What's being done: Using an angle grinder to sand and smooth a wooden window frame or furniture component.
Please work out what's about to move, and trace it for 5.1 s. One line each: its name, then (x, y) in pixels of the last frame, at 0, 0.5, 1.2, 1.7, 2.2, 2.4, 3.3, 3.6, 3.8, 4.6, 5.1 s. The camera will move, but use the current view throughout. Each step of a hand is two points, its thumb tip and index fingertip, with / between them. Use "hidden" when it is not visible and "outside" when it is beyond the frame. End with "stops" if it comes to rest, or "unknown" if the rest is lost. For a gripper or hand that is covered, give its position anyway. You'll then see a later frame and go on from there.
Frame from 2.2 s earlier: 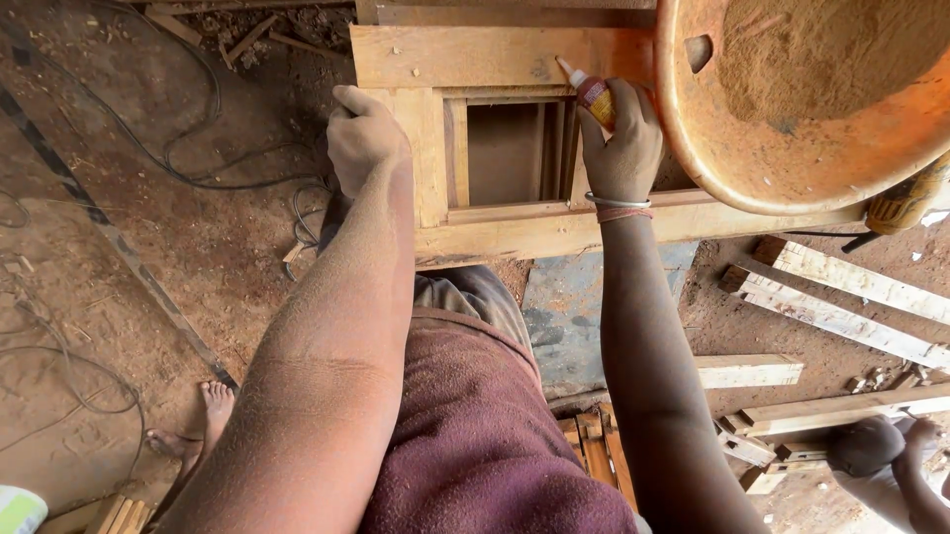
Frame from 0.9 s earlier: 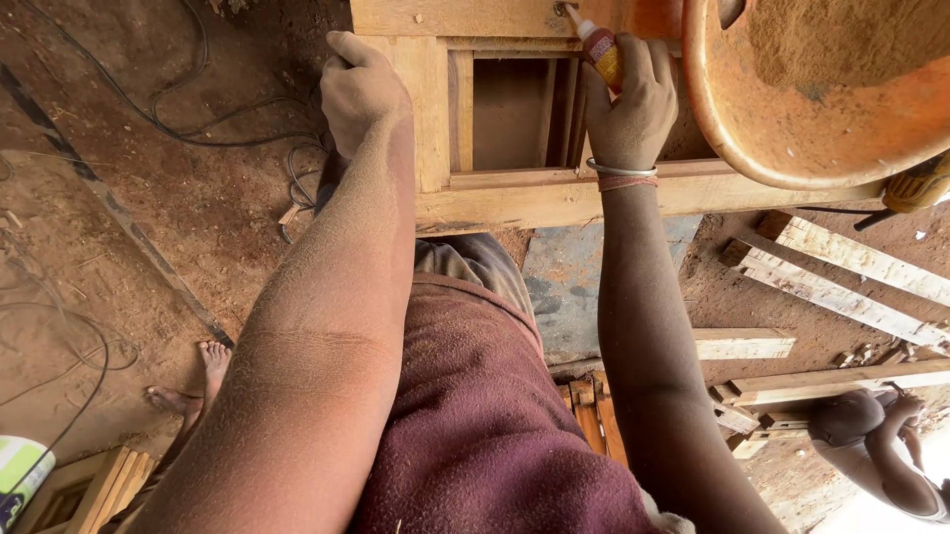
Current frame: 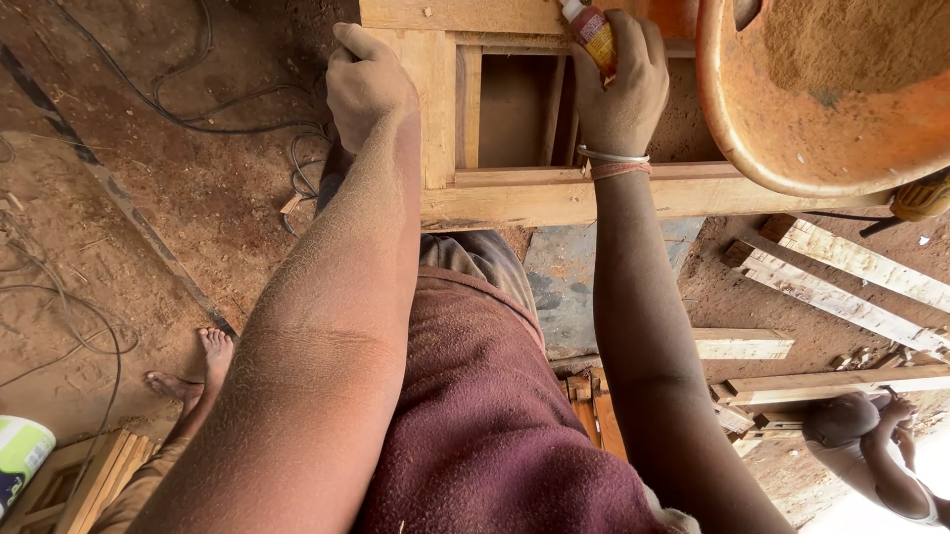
small red and yellow glue bottle: (594, 36) (589, 33) (534, 25) (531, 14) (529, 20) (552, 40) (422, 77) (380, 63) (377, 67) (365, 49) (362, 53)
left hand: (337, 23)/(363, 48) (338, 26)/(363, 51) (343, 27)/(365, 50) (344, 18)/(368, 43) (343, 15)/(368, 45) (348, 15)/(376, 48) (449, 123)/(440, 76) (413, 108)/(395, 60) (406, 103)/(387, 53) (395, 95)/(375, 48) (399, 93)/(379, 51)
right hand: (579, 42)/(607, 15) (575, 43)/(602, 12) (524, 34)/outside (513, 15)/outside (512, 16)/outside (518, 33)/(546, 18) (524, 88)/(581, 46) (577, 41)/(678, 5) (593, 25)/outside (498, 60)/(588, 2) (439, 46)/outside

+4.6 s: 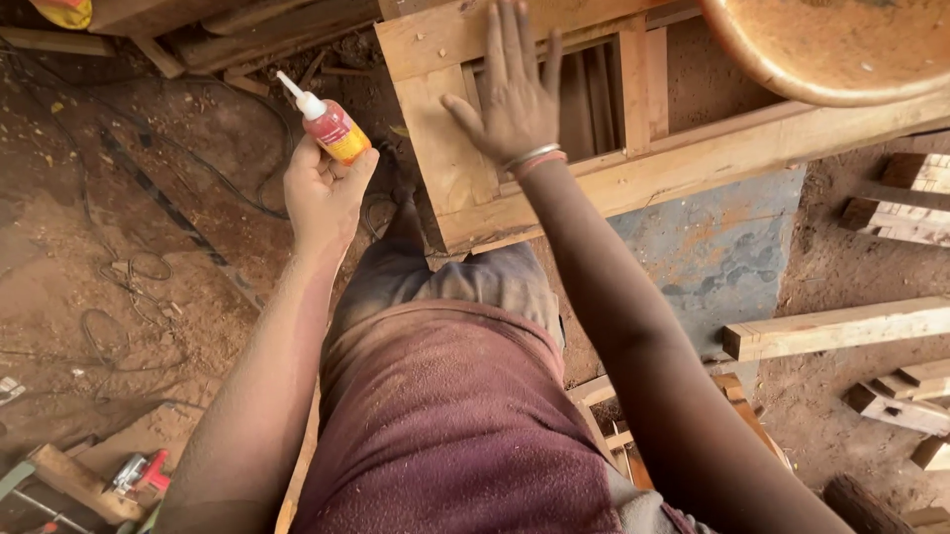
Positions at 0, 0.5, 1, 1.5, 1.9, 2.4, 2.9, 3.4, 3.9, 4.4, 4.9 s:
small red and yellow glue bottle: (335, 131) (333, 134) (324, 136) (374, 107) (432, 145) (443, 175) (478, 277) (509, 336) (595, 366) (632, 187) (638, 99)
orange basin of sawdust: (834, 37) (834, 37) (834, 37) (834, 37) outside (641, 46) (689, 80) (666, 144) stops
left hand: (370, 157)/(345, 127) (371, 154)/(347, 127) (362, 158)/(337, 133) (406, 132)/(379, 100) (476, 164)/(444, 132) (494, 182)/(466, 161) (523, 272)/(487, 250) (548, 323)/(514, 326) (630, 322)/(596, 324) (681, 171)/(634, 167) (697, 84)/(648, 83)
right hand: (448, 96)/(510, 15) (393, 105)/(451, 16) (450, 105)/(496, 9) (651, 149)/(667, 127) (846, 71)/(809, 63) (669, 172)/(655, 157) (677, 203)/(659, 184) (657, 112)/(642, 76) (568, 165)/(565, 164) outside outside

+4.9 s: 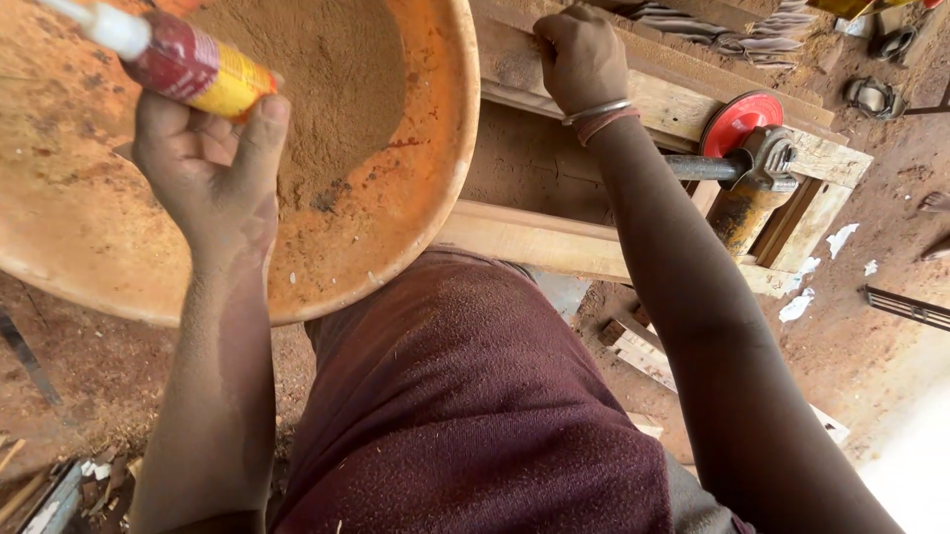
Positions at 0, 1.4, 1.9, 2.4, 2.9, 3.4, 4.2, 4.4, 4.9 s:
small red and yellow glue bottle: (190, 67) (227, 49) (238, 46) (449, 99) (631, 118) (617, 62) (607, 55) (600, 51) (618, 99)
left hand: (274, 99)/(230, 67) (295, 85)/(254, 49) (307, 95)/(265, 50) (482, 141)/(462, 101) (555, 211)/(548, 159) (447, 202)/(431, 164) (464, 200)/(446, 165) (466, 199)/(448, 164) (477, 204)/(465, 167)
right hand: (543, 34)/(538, 30) (481, 105)/(564, 34) (473, 109)/(518, 17) (546, 104)/(602, 50) (617, 127)/(632, 86) (607, 81)/(625, 46) (609, 71)/(617, 38) (605, 66)/(617, 39) (601, 105)/(620, 79)

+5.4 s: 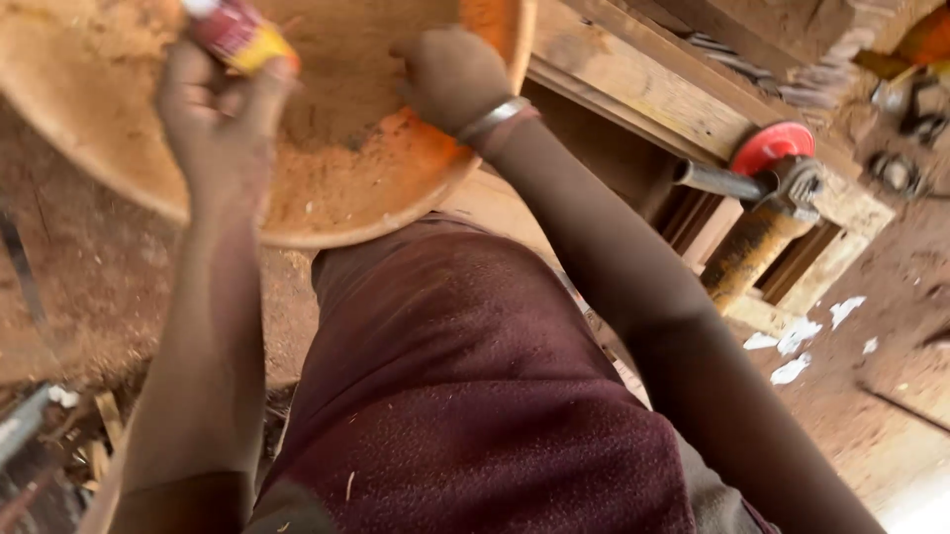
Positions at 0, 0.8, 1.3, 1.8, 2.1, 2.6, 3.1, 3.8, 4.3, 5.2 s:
small red and yellow glue bottle: (240, 36) (224, 18) (228, 35) (232, 34) (254, 34) (269, 15) (523, 145) (639, 61) (626, 56) (634, 58)
left hand: (283, 68)/(253, 40) (248, 24)/(223, 11) (251, 33)/(232, 17) (253, 33)/(233, 14) (268, 45)/(242, 24) (296, 34)/(272, 18) (525, 179)/(525, 145) (546, 194)/(548, 147) stops
right hand: (390, 68)/(383, 48) outside/(569, 5) (559, 6)/(561, 11) (546, 25)/(557, 11) (500, 67)/(560, 10) (500, 91)/(577, 17) (549, 139)/(591, 75) (629, 75)/(647, 44) (625, 72)/(641, 42) (621, 73)/(647, 42)

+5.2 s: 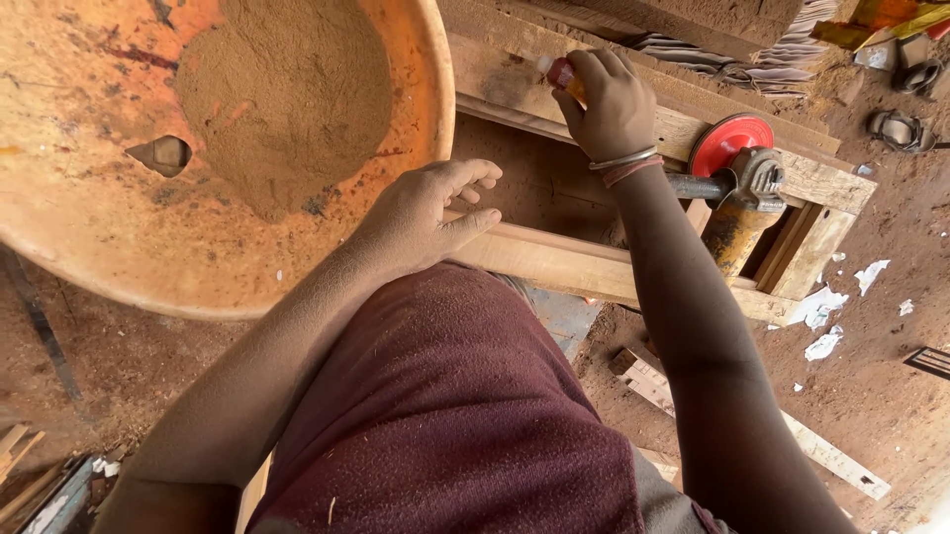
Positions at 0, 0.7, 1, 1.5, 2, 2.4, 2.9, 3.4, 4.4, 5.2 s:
small red and yellow glue bottle: (566, 77) (420, 141) (263, 130) (291, 125) (297, 153) (319, 167) (315, 229) (411, 270) (245, 273) (358, 256)
yellow angle grinder with red disc: (741, 212) (741, 212) (741, 212) (741, 212) (741, 212) (741, 212) (748, 222) (655, 207) (576, 218) (576, 218)
left hand: (495, 219)/(491, 180) (443, 175)/(441, 130) (311, 152)/(285, 115) (327, 146)/(305, 103) (329, 175)/(307, 135) (347, 195)/(328, 152) (349, 249)/(327, 209) (436, 292)/(425, 253) (286, 283)/(254, 251) (392, 272)/(369, 237)
right hand: (557, 92)/(573, 61) (457, 168)/(478, 113) (523, 118)/(605, 68) (486, 114)/(570, 66) (463, 126)/(513, 55) (473, 125)/(537, 71) (711, 238)/(787, 238) (616, 247)/(656, 230) (389, 106)/(387, 92) (672, 230)/(668, 221)

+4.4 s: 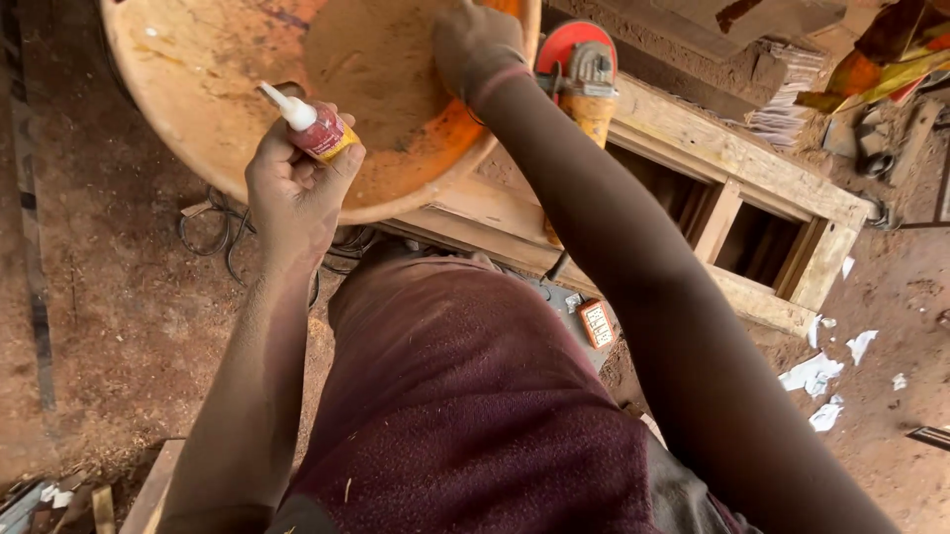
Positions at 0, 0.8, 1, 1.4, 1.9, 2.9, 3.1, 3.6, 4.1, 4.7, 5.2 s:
small red and yellow glue bottle: (322, 133) (433, 113) (499, 125) (556, 198) (570, 189) (592, 182) (593, 184) (615, 168) (626, 172) (634, 178) (629, 191)
left hand: (357, 149)/(333, 115) (460, 137)/(444, 96) (517, 161)/(504, 124) (576, 215)/(562, 179) (592, 207)/(577, 175) (612, 200)/(598, 166) (615, 201)/(602, 164) (634, 193)/(619, 157) (643, 195)/(632, 162) (646, 199)/(640, 163) (644, 209)/(637, 176)
right hand: (448, 42)/(447, 32) (707, 155)/(702, 149) (728, 165)/(725, 164) (713, 127)/(706, 126) (705, 142)/(704, 125) (635, 173)/(685, 124) (648, 177)/(707, 128) (642, 174)/(702, 126) (629, 181)/(683, 130) (628, 187)/(684, 132) (647, 193)/(707, 144)

